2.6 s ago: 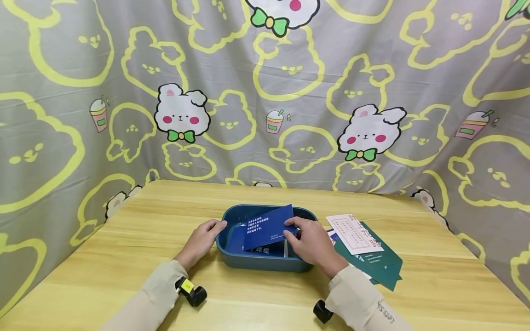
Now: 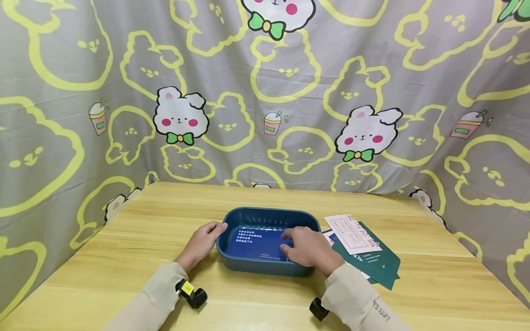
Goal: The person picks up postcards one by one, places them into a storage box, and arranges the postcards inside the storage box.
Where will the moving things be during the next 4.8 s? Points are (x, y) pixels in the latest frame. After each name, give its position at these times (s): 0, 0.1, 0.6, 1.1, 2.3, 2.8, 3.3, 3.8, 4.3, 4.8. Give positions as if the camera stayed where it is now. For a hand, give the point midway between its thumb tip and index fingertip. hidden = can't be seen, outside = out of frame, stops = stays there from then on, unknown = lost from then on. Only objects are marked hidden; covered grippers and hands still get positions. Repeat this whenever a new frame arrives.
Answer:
pink postcard with red text: (353, 234) (353, 234) (353, 234) (348, 232) (347, 232) (352, 228) (350, 221) (349, 212) stops
right hand: (281, 245) (281, 243) (324, 213) (352, 238) (351, 240) (355, 239) (356, 230) (360, 222) (365, 226) (370, 221)

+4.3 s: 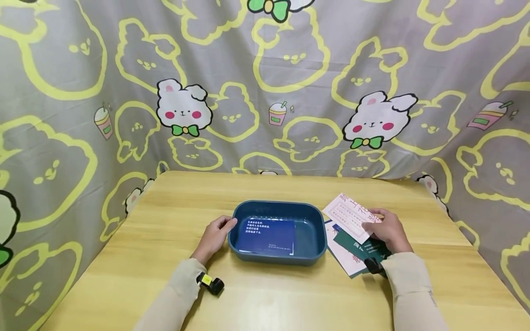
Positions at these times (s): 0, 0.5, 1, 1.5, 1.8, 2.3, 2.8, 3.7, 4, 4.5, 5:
pink postcard with red text: (352, 217) (352, 214) (348, 212) (344, 207) (345, 206) (346, 204) (346, 201) (338, 192) (332, 192) (327, 195) (320, 196)
right hand: (368, 220) (374, 214) (367, 218) (363, 214) (366, 212) (366, 210) (369, 209) (362, 198) (357, 198) (351, 199) (346, 201)

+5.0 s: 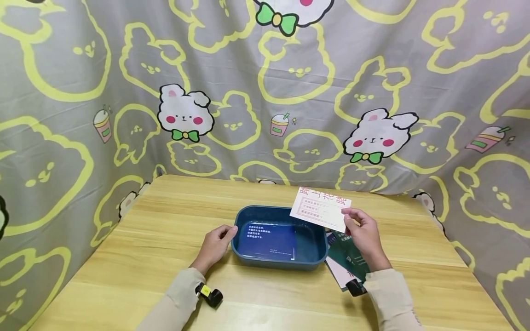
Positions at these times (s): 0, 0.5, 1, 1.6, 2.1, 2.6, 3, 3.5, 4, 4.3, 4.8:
pink postcard with red text: (320, 209) (309, 213) (300, 217) (290, 219) (284, 215) (281, 217) (277, 225) (272, 232) (268, 237) stops
right hand: (345, 215) (333, 218) (324, 220) (312, 221) (307, 221) (303, 224) (299, 228) (293, 236) (288, 242) (287, 245) (286, 248)

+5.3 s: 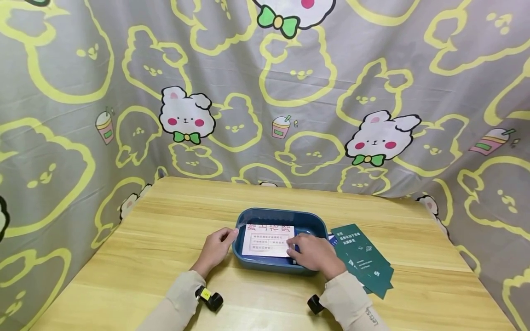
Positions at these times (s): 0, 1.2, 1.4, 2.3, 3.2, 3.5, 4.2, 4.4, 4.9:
right hand: (288, 251) (289, 248) (289, 249) (332, 218) (357, 236) (358, 237) (361, 232) (366, 232) (368, 231)

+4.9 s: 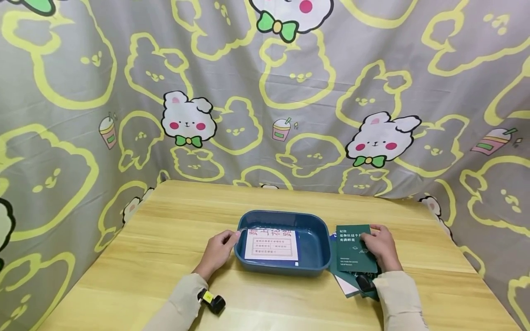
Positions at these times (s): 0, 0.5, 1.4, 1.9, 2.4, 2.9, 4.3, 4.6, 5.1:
green postcard with white text: (356, 248) (354, 249) (357, 248) (357, 247) (358, 244) (357, 236) (359, 225) (357, 221) (354, 217)
right hand: (371, 233) (372, 233) (377, 234) (380, 233) (381, 231) (382, 230) (383, 224) (384, 221) (379, 215)

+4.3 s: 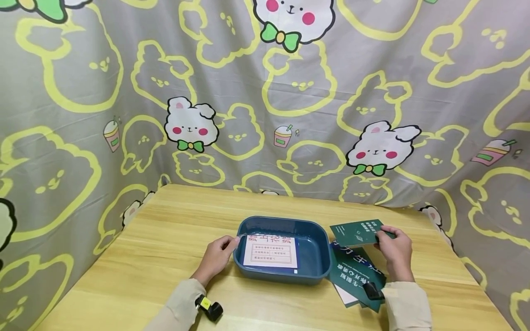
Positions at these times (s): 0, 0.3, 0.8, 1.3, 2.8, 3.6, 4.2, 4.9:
green postcard with white text: (359, 233) (357, 228) (354, 223) (342, 222) (323, 225) (313, 227) (304, 229) (293, 232)
right hand: (383, 232) (384, 228) (379, 223) (371, 222) (349, 227) (339, 228) (329, 230) (318, 232)

